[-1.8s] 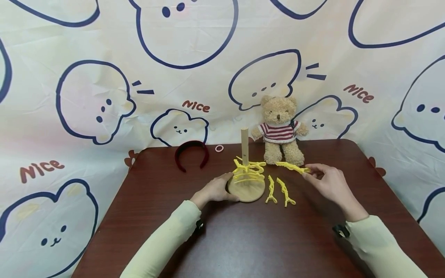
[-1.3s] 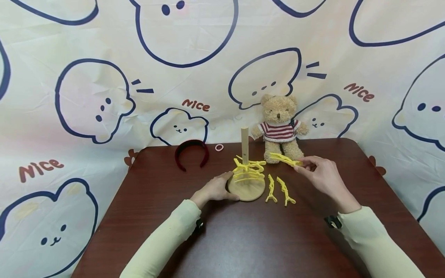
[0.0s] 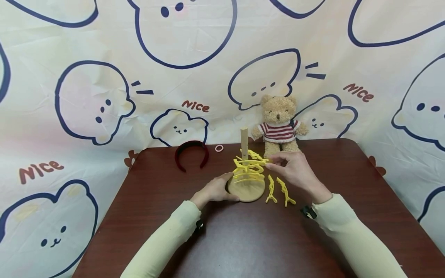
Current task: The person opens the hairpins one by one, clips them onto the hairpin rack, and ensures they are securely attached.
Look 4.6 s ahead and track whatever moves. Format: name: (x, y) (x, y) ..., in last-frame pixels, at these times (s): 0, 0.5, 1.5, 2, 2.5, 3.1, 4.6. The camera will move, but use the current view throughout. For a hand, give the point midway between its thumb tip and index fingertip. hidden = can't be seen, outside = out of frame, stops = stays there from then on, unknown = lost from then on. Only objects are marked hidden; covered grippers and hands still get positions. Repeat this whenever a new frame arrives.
yellow branch-shaped hairpin: (257, 158) (251, 157) (248, 158) stops
right hand: (263, 163) (258, 163) (256, 163) (256, 161) (261, 164) (276, 179) (290, 195)

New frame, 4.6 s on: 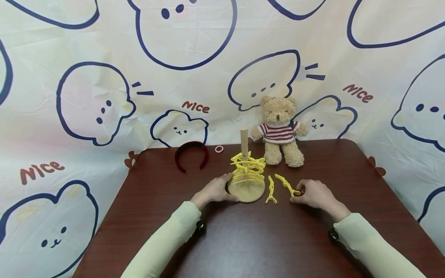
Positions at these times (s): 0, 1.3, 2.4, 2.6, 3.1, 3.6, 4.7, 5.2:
yellow branch-shaped hairpin: (287, 185) (290, 166) (276, 151) (271, 150) (260, 151) (253, 151) (250, 152) (249, 152)
right hand: (290, 196) (297, 170) (284, 157) (280, 157) (268, 158) (261, 157) stops

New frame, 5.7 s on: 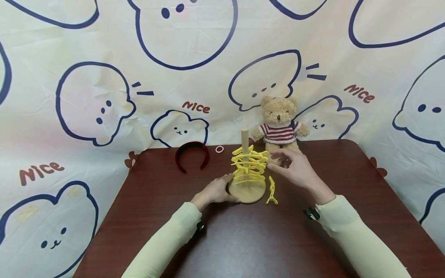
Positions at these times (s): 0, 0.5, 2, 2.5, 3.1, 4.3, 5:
yellow branch-shaped hairpin: (272, 190) (272, 190) (274, 188) (276, 184) (284, 174) (280, 146) (272, 144)
right hand: (264, 160) (268, 187) (275, 197) (279, 192) (289, 175) (288, 153) (281, 152)

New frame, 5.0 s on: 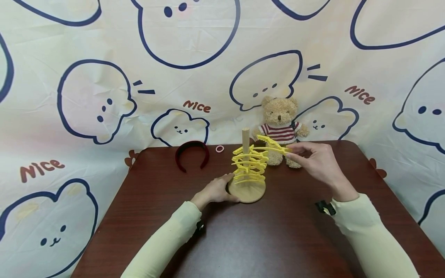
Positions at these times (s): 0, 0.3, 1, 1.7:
yellow branch-shaped hairpin: (273, 144) (266, 144) (255, 145) (252, 145)
right hand: (282, 152) (275, 152) (262, 151) (259, 151)

